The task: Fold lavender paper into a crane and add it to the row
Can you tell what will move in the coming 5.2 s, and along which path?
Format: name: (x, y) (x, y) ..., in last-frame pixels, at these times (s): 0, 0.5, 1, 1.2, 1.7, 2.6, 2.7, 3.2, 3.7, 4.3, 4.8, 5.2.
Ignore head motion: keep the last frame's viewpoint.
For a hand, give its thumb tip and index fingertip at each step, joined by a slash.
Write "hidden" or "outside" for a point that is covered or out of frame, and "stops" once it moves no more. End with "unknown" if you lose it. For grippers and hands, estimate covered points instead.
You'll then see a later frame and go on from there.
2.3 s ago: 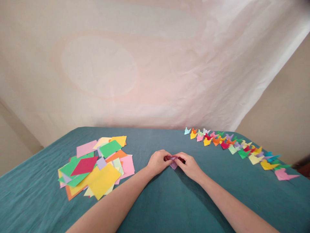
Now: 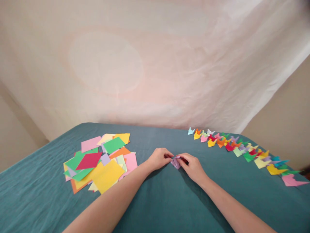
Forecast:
right hand: (179, 159)/(175, 158) (179, 160)/(175, 159) (179, 161)/(175, 159) (180, 161)/(175, 160) (180, 162)/(175, 161) (176, 162)/(175, 162) (176, 162)/(175, 162) (176, 163)/(175, 163) (179, 168)/(174, 164) (183, 164)/(172, 163) (184, 165)/(173, 165) (186, 168)/(173, 166)

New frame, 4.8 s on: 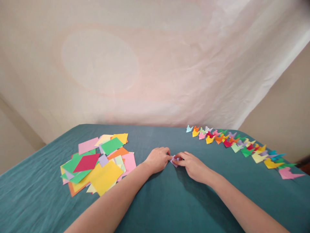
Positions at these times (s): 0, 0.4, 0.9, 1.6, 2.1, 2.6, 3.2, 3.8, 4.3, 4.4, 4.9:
right hand: (182, 163)/(171, 164) (184, 166)/(171, 165) (190, 171)/(171, 165) (194, 171)/(175, 170) (196, 168)/(177, 154) (191, 169)/(173, 161) (190, 170)/(172, 164) (194, 170)/(175, 169) (181, 158)/(179, 157) (177, 161)/(179, 158) (176, 162)/(180, 160)

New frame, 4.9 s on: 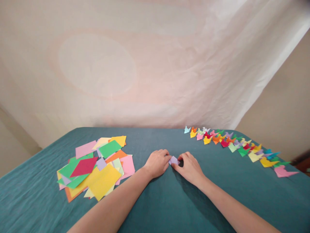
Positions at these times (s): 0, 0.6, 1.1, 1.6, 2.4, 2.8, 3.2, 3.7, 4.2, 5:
left hand: (169, 162)/(173, 159) (172, 163)/(175, 152) (172, 160)/(173, 157) (171, 156)/(171, 156) (170, 159)/(171, 159) (170, 159)/(170, 159) (173, 164)/(175, 161) (172, 166)/(176, 160) (174, 165)/(176, 160) (174, 163)/(176, 158)
right hand: (175, 164)/(179, 162) (174, 163)/(177, 160) (177, 160)/(177, 154) (178, 158)/(176, 159) (178, 160)/(176, 161) (178, 160)/(176, 163) (177, 161)/(177, 164) (176, 163)/(174, 163) (182, 159)/(183, 161) (181, 158)/(181, 161)

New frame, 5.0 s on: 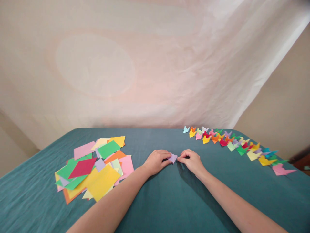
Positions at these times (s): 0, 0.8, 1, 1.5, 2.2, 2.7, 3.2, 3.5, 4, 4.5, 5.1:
left hand: (173, 163)/(175, 158) (173, 163)/(175, 157) (173, 163)/(175, 157) (173, 164)/(175, 158) (173, 161)/(174, 157) (171, 159)/(173, 155) (170, 157)/(170, 158) (170, 158)/(170, 158) (171, 156)/(172, 155) (170, 160)/(171, 156) (170, 161)/(170, 154)
right hand: (180, 158)/(180, 161) (180, 157)/(180, 160) (179, 159)/(180, 161) (177, 159)/(177, 155) stops

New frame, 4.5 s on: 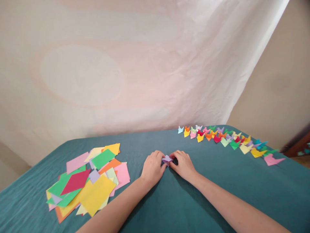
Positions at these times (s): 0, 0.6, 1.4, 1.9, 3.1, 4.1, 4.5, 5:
left hand: (166, 164)/(166, 159) (166, 164)/(165, 157) (167, 165)/(167, 164) (167, 165)/(169, 158) (168, 165)/(170, 156) (167, 165)/(168, 160) (169, 154)/(167, 150) (168, 156)/(170, 154)

